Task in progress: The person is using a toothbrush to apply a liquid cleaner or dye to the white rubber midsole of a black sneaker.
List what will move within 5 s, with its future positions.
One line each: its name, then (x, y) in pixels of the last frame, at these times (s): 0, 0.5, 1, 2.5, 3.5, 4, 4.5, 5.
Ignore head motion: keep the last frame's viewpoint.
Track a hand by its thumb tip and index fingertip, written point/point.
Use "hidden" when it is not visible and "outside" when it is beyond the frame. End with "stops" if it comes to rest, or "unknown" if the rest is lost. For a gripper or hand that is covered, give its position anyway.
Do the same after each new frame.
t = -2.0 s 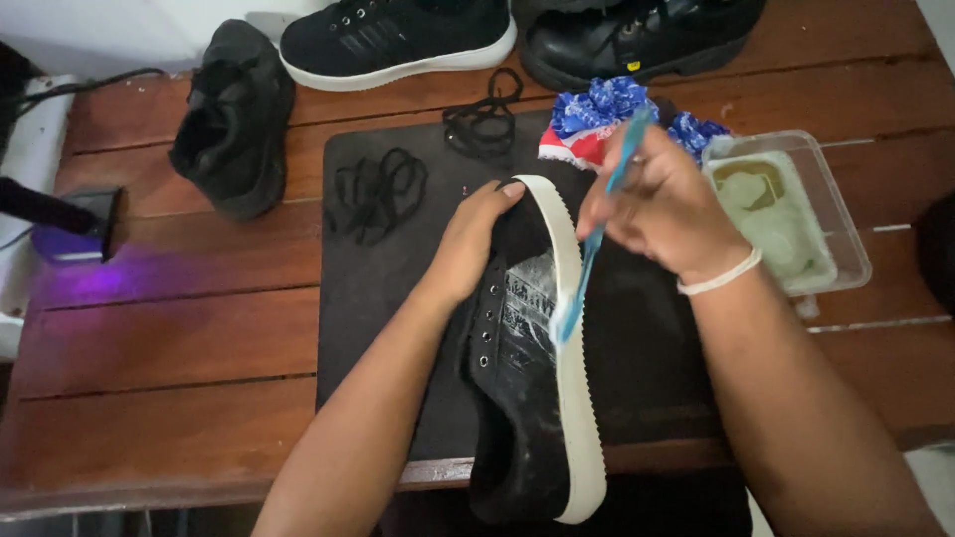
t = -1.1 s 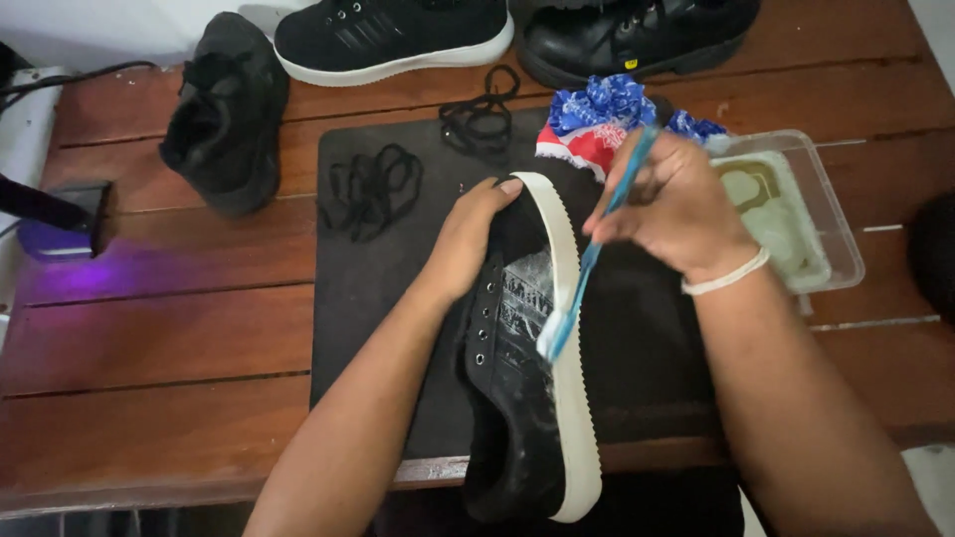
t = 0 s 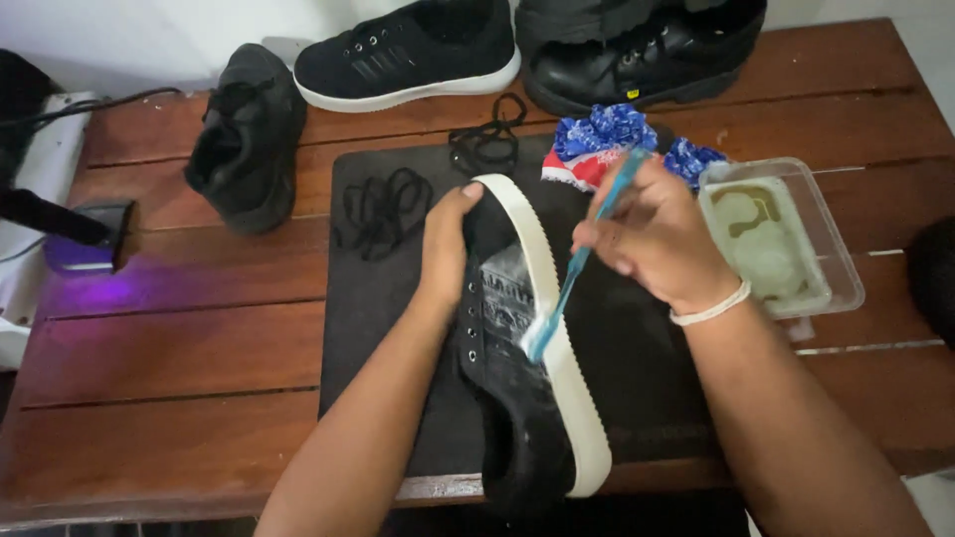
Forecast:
blue toothbrush: (579, 260) (564, 287) (573, 242) (553, 318) (571, 325) (577, 340) (588, 316) (583, 320)
left hand: (484, 186)/(479, 186) (486, 183)/(486, 185) (488, 182)/(492, 189) (484, 182)/(494, 193) (496, 173)/(483, 180) (496, 175)/(496, 176) (490, 182)/(495, 187) (488, 176)/(490, 175)
right hand: (576, 234)/(598, 204) (554, 248)/(570, 221) (580, 204)/(601, 188) (541, 296)/(554, 257) (556, 318)/(562, 272) (568, 351)/(568, 295) (589, 318)/(597, 267) (581, 322)/(591, 273)

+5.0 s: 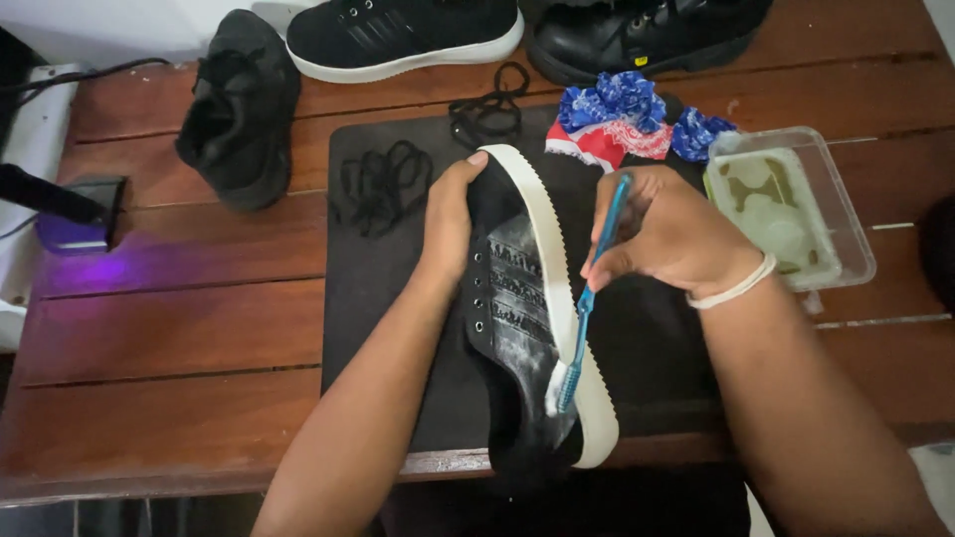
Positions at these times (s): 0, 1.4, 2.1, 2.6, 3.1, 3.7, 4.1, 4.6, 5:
blue toothbrush: (588, 297) (590, 295) (588, 273) (592, 255) (586, 310) (583, 258) (575, 273) (569, 256) (582, 278)
left hand: (490, 150)/(492, 149) (483, 152)/(468, 158) (482, 152)/(469, 157) (483, 152)/(466, 155) (481, 156)/(483, 158) (481, 154)/(475, 156) (485, 153)/(467, 157) stops
right hand: (586, 299)/(596, 249) (581, 279)/(611, 231) (577, 247)/(587, 216) (587, 231)/(603, 202) (561, 299)/(569, 253) (577, 234)/(597, 205) (562, 238)/(588, 214) (568, 215)/(594, 200) (565, 243)/(585, 218)

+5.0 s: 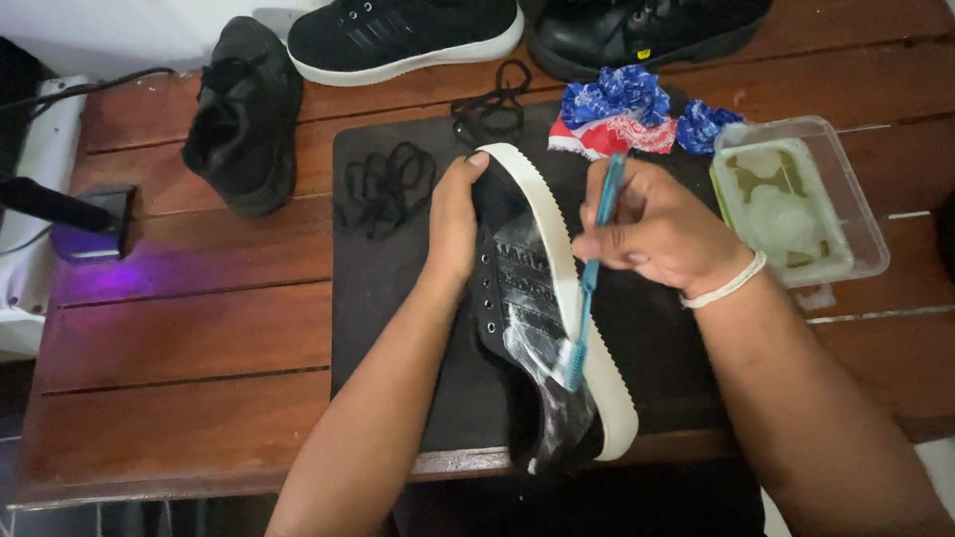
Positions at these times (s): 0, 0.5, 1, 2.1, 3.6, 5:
black sneaker with white sole: (543, 312) (540, 311) (539, 312) (536, 310) (523, 299) (521, 273)
blue toothbrush: (589, 276) (604, 243) (592, 291) (597, 384) (588, 402) (599, 314)
left hand: (488, 152)/(467, 159) (488, 154)/(471, 157) (492, 151)/(473, 155) (472, 159)/(469, 186) (451, 162)/(462, 151) (433, 143)/(434, 170)
right hand: (571, 242)/(590, 215) (596, 210)/(616, 185) (580, 291)/(590, 242) (590, 420)/(604, 361) (555, 429)/(597, 398) (578, 313)/(614, 282)

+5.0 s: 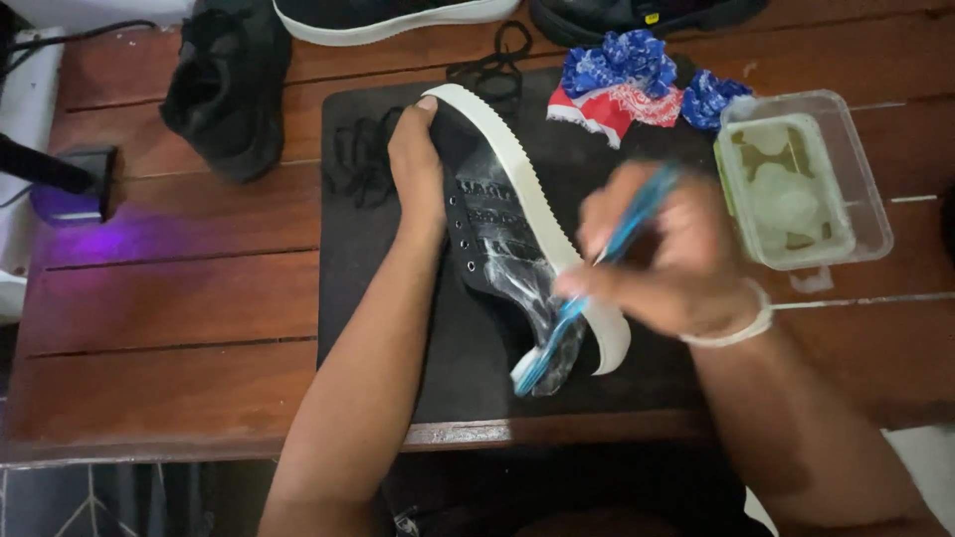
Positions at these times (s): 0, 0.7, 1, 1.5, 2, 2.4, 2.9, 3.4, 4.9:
black sneaker with white sole: (515, 246) (510, 246) (509, 251) (516, 265) stops
blue toothbrush: (588, 286) (580, 267) (572, 270) (603, 207) (581, 241) (589, 246) (560, 260) (586, 233) (578, 269)
left hand: (427, 106)/(427, 134) (417, 110)/(427, 116) (450, 84)/(444, 81) (476, 116)/(470, 113) (481, 109)/(467, 103) (484, 110)/(473, 107) (486, 115)/(476, 109) (476, 118)/(483, 118) (479, 119)/(484, 118)
right hand: (566, 285)/(604, 254) (573, 240)/(616, 211) (549, 246)/(577, 227) (593, 165)/(627, 151) (567, 205)/(590, 182) (578, 218)/(600, 185) (548, 252)/(563, 133) (604, 224)/(588, 159) (595, 278)/(592, 239)

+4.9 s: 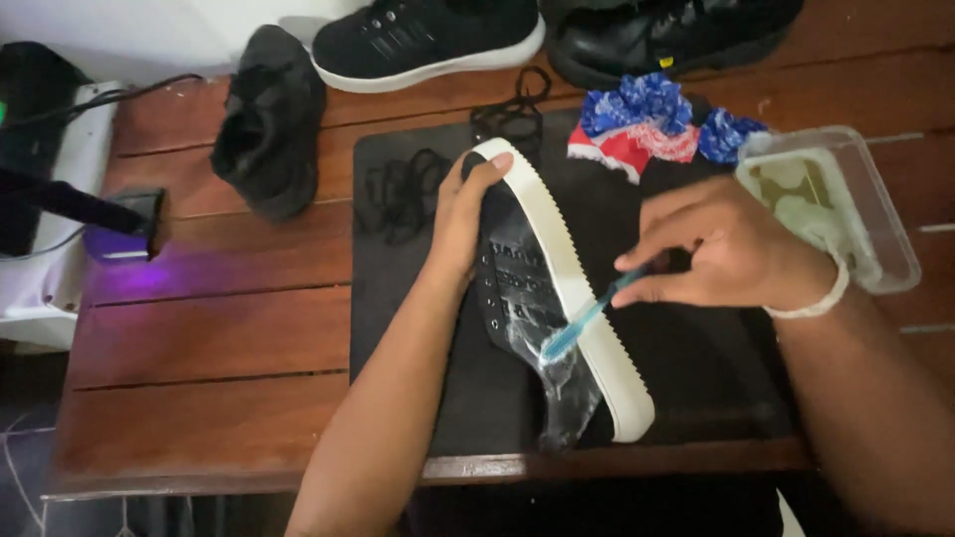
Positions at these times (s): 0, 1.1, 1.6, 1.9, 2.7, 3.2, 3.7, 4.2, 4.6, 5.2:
blue toothbrush: (604, 303) (619, 317) (600, 358) (605, 329) (607, 334) (612, 336) (620, 302) (609, 320) (615, 324) (623, 349)
right hand: (622, 311)/(617, 274) (613, 360)/(643, 267) (596, 413)/(630, 308) (602, 375)/(630, 276) (606, 380)/(633, 289) (614, 371)/(643, 280) (601, 333)/(661, 261) (592, 328)/(634, 279) (603, 329)/(644, 279) (631, 369)/(666, 290)

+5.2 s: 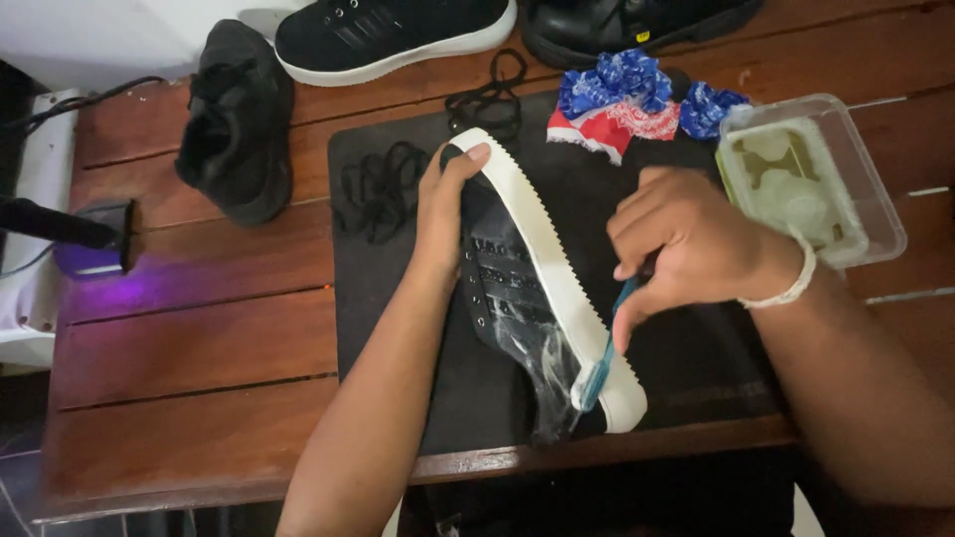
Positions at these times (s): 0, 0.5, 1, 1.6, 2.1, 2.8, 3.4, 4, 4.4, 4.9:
blue toothbrush: (613, 337) (623, 293) (597, 366) (605, 378) (631, 366) (631, 327) (591, 364) (572, 278) (583, 290) (600, 264)
left hand: (481, 152)/(487, 148) (480, 150)/(488, 144) (482, 149)/(485, 150) (489, 146)/(489, 155) (493, 142)/(491, 151) (491, 145)/(486, 157) (488, 147)/(486, 155) (492, 147)/(490, 154) (488, 150)/(483, 163) (484, 152)/(476, 168)
right hand: (622, 357)/(654, 275) (628, 317)/(668, 249) (600, 396)/(628, 311) (609, 414)/(637, 323) (604, 413)/(686, 322) (633, 361)/(669, 271) (592, 390)/(631, 307) (550, 303)/(625, 247) (573, 316)/(631, 257) (590, 288)/(632, 232)

